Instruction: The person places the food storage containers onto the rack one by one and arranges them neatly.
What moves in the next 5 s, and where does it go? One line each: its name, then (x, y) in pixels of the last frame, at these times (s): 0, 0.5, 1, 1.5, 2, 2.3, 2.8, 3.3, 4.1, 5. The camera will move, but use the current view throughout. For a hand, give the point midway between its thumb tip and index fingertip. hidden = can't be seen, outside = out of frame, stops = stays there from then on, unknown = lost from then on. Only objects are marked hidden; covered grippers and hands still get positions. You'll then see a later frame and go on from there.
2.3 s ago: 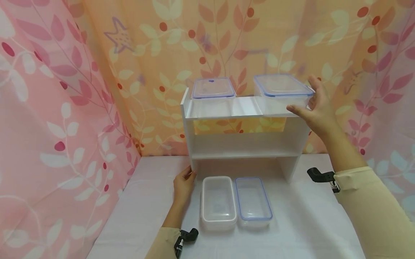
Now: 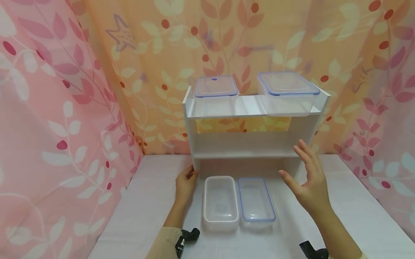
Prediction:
right hand: (287, 161) (279, 178) (274, 190) (270, 197) (265, 203) (264, 206) (262, 213) stops

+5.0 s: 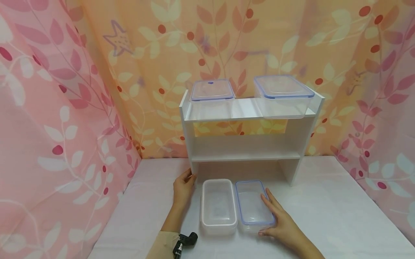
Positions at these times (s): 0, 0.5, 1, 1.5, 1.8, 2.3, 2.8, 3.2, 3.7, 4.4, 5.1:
small clear container with blue-rimmed lid: (255, 206) (255, 204) (257, 203) (258, 197) (256, 194) (255, 187) (253, 183) (248, 177) (243, 172) (235, 162) (228, 153)
right hand: (261, 216) (261, 214) (263, 212) (265, 205) (264, 203) (263, 196) (261, 191) (256, 185) (250, 178) (243, 166) (234, 156)

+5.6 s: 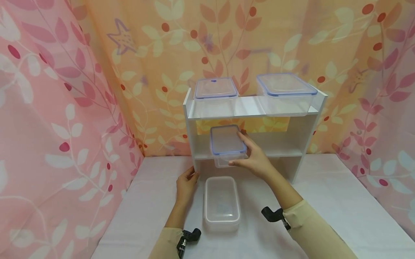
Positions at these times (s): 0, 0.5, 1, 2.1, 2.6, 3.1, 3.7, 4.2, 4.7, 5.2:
small clear container with blue-rimmed lid: (228, 145) (224, 143) (221, 141) (217, 139) stops
right hand: (232, 147) (229, 144) (226, 142) (221, 140) (219, 141) (219, 142) (220, 143) (222, 143) (227, 146) (229, 151)

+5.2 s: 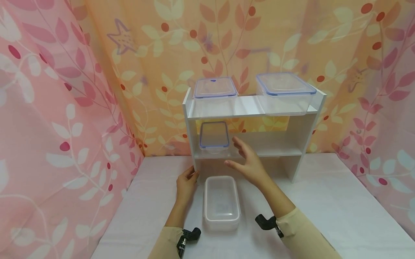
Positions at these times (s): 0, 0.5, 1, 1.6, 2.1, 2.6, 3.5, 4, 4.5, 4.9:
right hand: (229, 150) (230, 159) (230, 170) (230, 183) (229, 191) (229, 198) (228, 206) (227, 209) stops

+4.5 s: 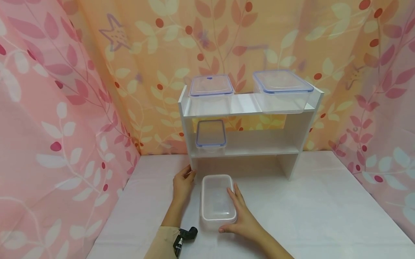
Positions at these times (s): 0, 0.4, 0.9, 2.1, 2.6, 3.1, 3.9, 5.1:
clear container with white-rimmed lid: (218, 201) (218, 201) (218, 201) (218, 200) (219, 200) (220, 200) (225, 194) (255, 184)
right hand: (223, 210) (222, 210) (221, 210) (222, 210) (224, 208) (224, 209) (231, 204) (264, 197)

